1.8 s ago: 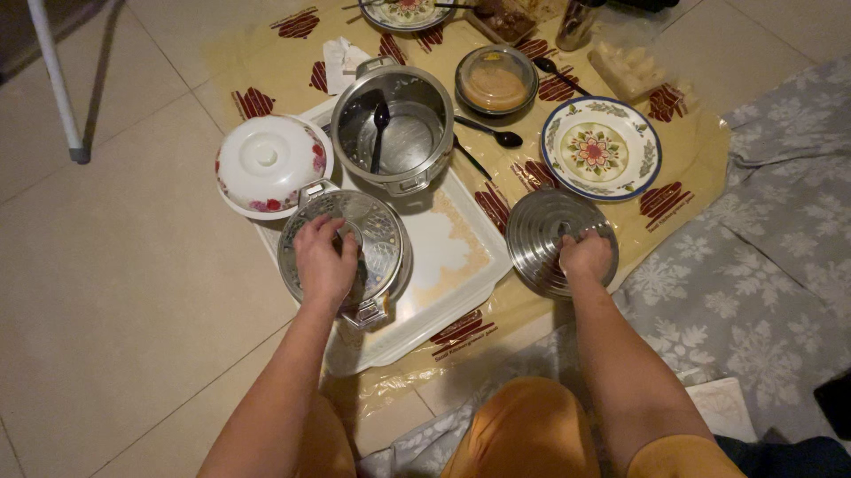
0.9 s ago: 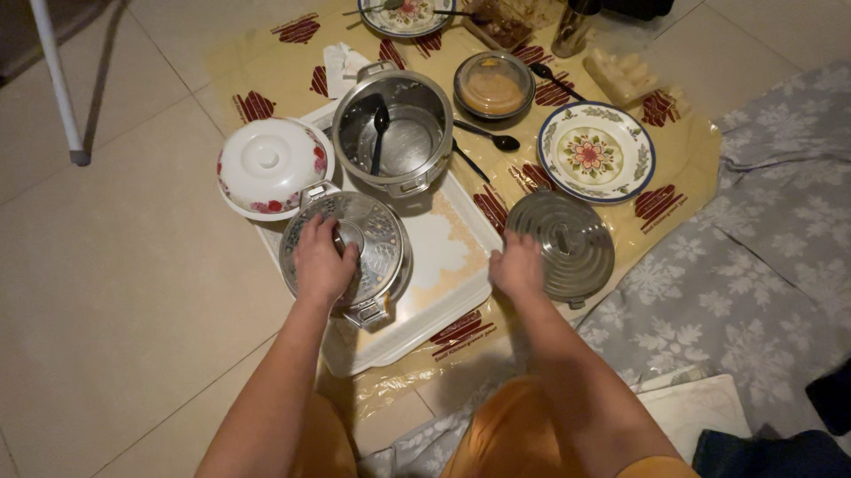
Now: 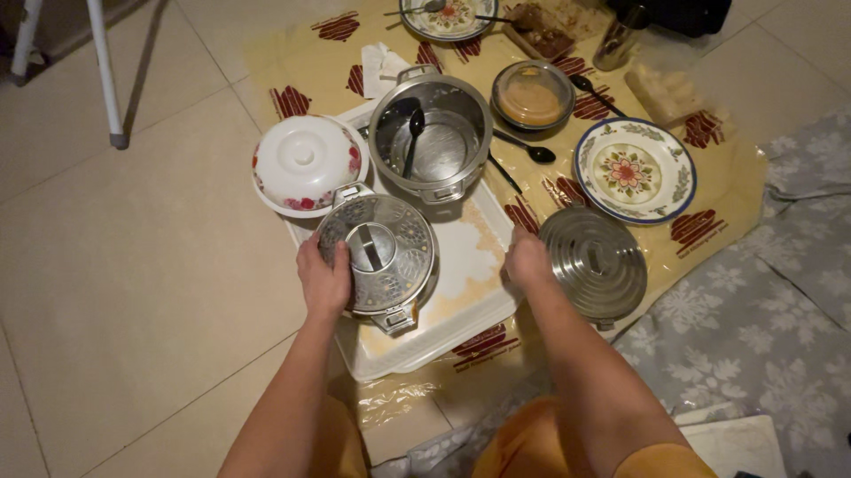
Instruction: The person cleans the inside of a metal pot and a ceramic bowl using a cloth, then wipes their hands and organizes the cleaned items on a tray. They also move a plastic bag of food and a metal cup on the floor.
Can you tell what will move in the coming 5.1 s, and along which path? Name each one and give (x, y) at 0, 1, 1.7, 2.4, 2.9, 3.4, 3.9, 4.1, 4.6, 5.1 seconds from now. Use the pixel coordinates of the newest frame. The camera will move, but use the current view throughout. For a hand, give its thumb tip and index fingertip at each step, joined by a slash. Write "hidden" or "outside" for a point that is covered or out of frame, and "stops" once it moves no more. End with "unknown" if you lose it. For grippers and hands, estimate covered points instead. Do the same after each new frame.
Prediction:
white plastic tray: (406, 246) (398, 251) (324, 257) (223, 293) (197, 317) (173, 320) stops
open steel pot: (429, 135) (436, 146) (351, 153) (248, 192) (240, 215) (247, 221) (241, 223) (251, 223) (292, 223) (329, 234)
steel pot with patterned lid: (376, 256) (371, 271) (283, 283) (165, 329) (138, 346) (125, 344) (106, 349) stops
white floral bowl: (310, 178) (308, 181) (217, 189) (102, 227) (96, 232) stops
white floral lid: (307, 159) (305, 165) (214, 172) (96, 209) (88, 214) stops
black plastic spoon: (414, 138) (415, 147) (337, 155) (240, 190) (228, 212) (233, 216) (223, 224) (221, 215) (283, 243) (327, 269)
left hand: (341, 246)/(316, 235) (295, 254)/(320, 260) (198, 271)/(236, 274) (62, 317)/(116, 314) (68, 302)/(76, 313) (142, 273)/(118, 269) (189, 274)/(157, 261) (200, 267)/(145, 265) (256, 279)/(236, 257) (296, 282)/(253, 257)
right hand: (514, 246)/(516, 241) (515, 249)/(516, 231) (439, 259)/(440, 237) (348, 297)/(346, 281) (334, 331)/(338, 317) (328, 296)/(334, 289) (283, 240)/(294, 248) (298, 244)/(303, 243) (347, 258)/(363, 236) (341, 270)/(334, 250)

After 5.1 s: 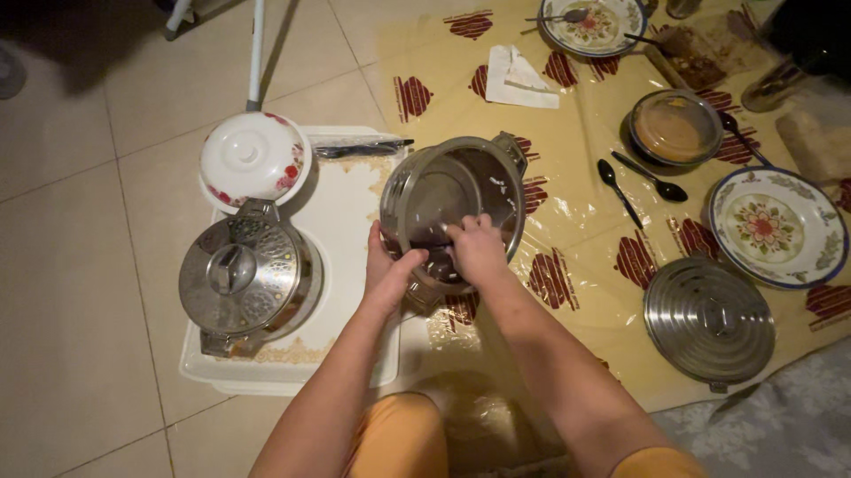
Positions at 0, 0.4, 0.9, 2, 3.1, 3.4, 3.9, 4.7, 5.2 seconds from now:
open steel pot: (452, 215) (453, 225) (467, 233) (495, 241) (490, 238) (505, 241) (500, 240) (500, 251) (508, 255)
black plastic spoon: (443, 248) (570, 218) (624, 253) stops
left hand: (420, 254)/(379, 223) (425, 258)/(381, 225) (425, 267)/(404, 229) (433, 270)/(437, 244) (428, 267)/(410, 215) (440, 270)/(424, 212) (441, 267)/(422, 213) (455, 272)/(424, 223) (458, 282)/(432, 220)
right hand: (451, 253)/(449, 232) (547, 219)/(545, 223) (497, 221)/(495, 211) (446, 252)/(428, 232) (466, 233)/(467, 221) (446, 272)/(448, 264) (470, 265)/(471, 256) (512, 265)/(510, 259) (479, 275)/(481, 267)

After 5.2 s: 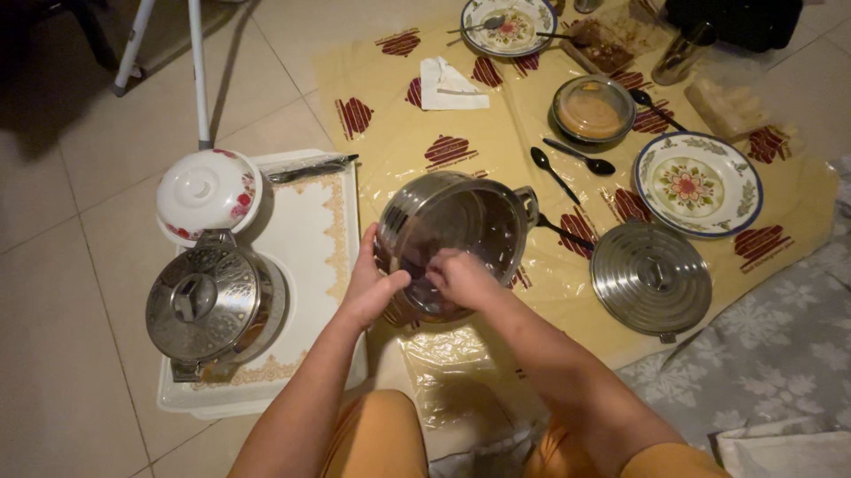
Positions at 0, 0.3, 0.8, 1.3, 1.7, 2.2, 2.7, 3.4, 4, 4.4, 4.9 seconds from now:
open steel pot: (451, 246) (452, 248) (448, 255) (449, 232) (453, 216) (443, 213) (440, 213) (428, 188) (443, 185) (434, 180) (425, 162)
left hand: (404, 277)/(375, 223) (405, 279)/(375, 226) (409, 283)/(373, 235) (409, 275)/(367, 218) (410, 262)/(368, 205) (401, 259)/(356, 203) (397, 261)/(352, 204) (390, 254)/(335, 196) (400, 253)/(348, 182) (388, 245)/(337, 191) (387, 230)/(331, 186)
right hand: (428, 269)/(430, 262) (423, 273)/(424, 266) (440, 278)/(450, 269) (439, 267)/(445, 263) (436, 254)/(433, 243) (422, 255)/(426, 252) (416, 254)/(427, 250) (437, 232)/(442, 225) (503, 197)/(502, 195) (502, 207)/(520, 192) (449, 230)/(442, 207)

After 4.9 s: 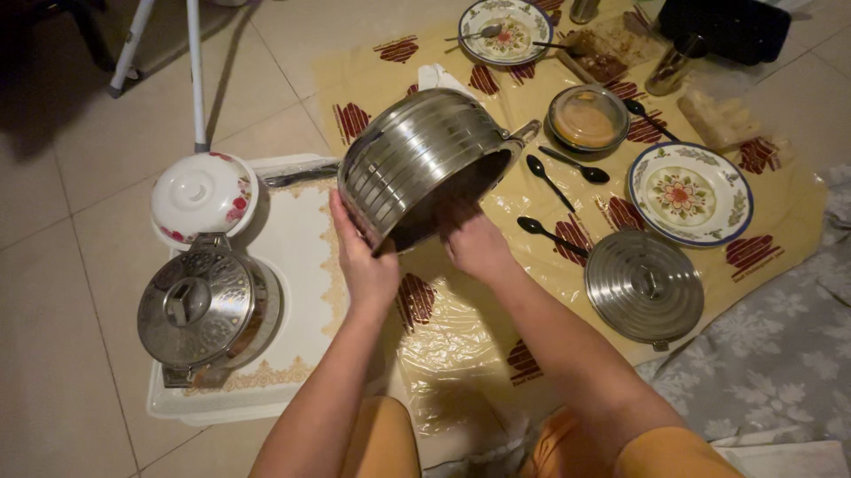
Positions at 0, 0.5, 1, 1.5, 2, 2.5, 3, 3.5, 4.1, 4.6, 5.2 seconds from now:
open steel pot: (425, 170) (434, 182) (401, 198) (377, 196) (351, 205) (334, 203) (338, 205) (338, 201) (285, 208) (284, 222) (238, 209)
steel pot with patterned lid: (203, 309) (203, 309) (203, 309) (203, 309) (200, 320) (210, 343) stops
white floral bowl: (205, 210) (205, 210) (205, 210) (205, 210) (205, 210) (198, 215) (204, 216) (167, 207) (113, 193) (159, 194) (274, 212)
white floral lid: (201, 195) (201, 195) (201, 195) (201, 195) (201, 195) (192, 201) (198, 204) (157, 193) (99, 180) (146, 178) (251, 196)
left hand: (386, 238)/(331, 193) (387, 244)/(336, 198) (363, 258)/(322, 227) (276, 219)/(278, 232) (220, 249)/(199, 248) (205, 252)/(210, 268) (207, 250)/(212, 251) (177, 242)/(176, 242) (123, 239)/(137, 240) (157, 241)/(173, 240) (263, 245)/(274, 243)
right hand: (447, 238)/(441, 215) (425, 221)/(417, 202) (445, 238)/(452, 237) (406, 240)/(402, 240) (380, 243)/(379, 244) (361, 241)/(361, 240) (362, 238)/(361, 243) (360, 231)/(360, 238) (302, 234)/(304, 244) (306, 208)/(318, 219) (288, 198)/(272, 172)

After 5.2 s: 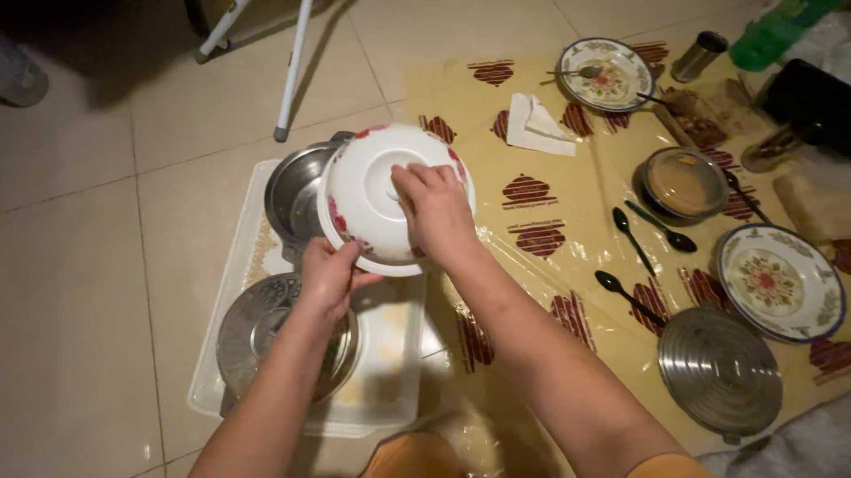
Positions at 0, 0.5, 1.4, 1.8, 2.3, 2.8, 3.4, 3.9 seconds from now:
white floral bowl: (391, 210) (450, 241) (494, 226) (514, 232) (533, 231) (537, 229) (546, 227) (571, 225)
white floral lid: (395, 194) (481, 223) (559, 344) (561, 344) (568, 347) stops
left hand: (361, 239)/(369, 238) (421, 266)/(420, 264) (453, 256)/(437, 248) (469, 254)/(459, 238) (478, 250)/(472, 222) (481, 252)/(481, 221) (487, 243)/(488, 224) (507, 239)/(515, 221)
right hand: (404, 197)/(396, 169) (481, 230)/(480, 200) (553, 349)/(560, 328) (553, 350)/(558, 328) (520, 262)/(525, 233) (502, 257)/(496, 239) (531, 234)/(527, 214) (503, 252)/(502, 252)

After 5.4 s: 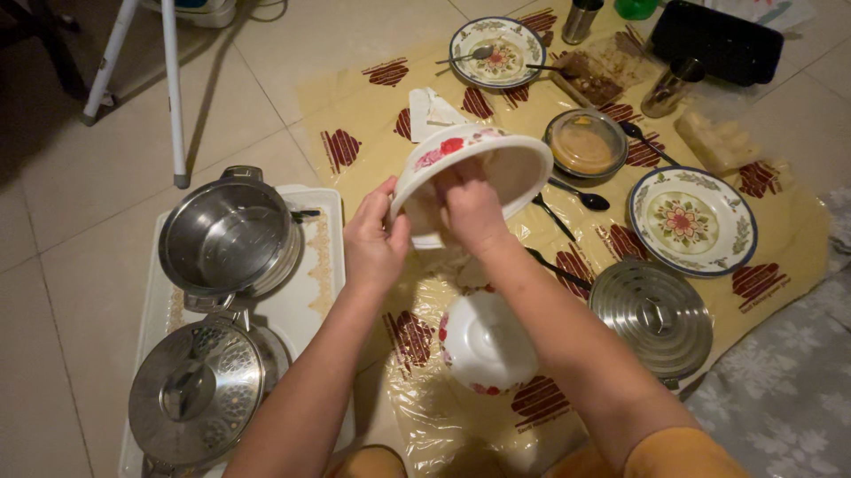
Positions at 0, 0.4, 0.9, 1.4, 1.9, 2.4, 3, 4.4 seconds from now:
white floral bowl: (468, 186) (467, 190) (462, 189) (451, 184) (462, 187) (447, 188) (432, 193) (323, 182)
left hand: (398, 216)/(393, 193) (395, 217)/(391, 183) (391, 217)/(386, 184) (381, 218)/(376, 186) (393, 221)/(387, 196) (378, 223)/(372, 211) (367, 225)/(362, 198) (303, 240)/(293, 244)
right hand: (444, 205)/(444, 187) (449, 189)/(450, 170) (448, 218)/(452, 208) (439, 226)/(444, 219) (450, 216)/(446, 191) (423, 252)/(430, 247) (435, 231)/(437, 228) (460, 252)/(459, 251)

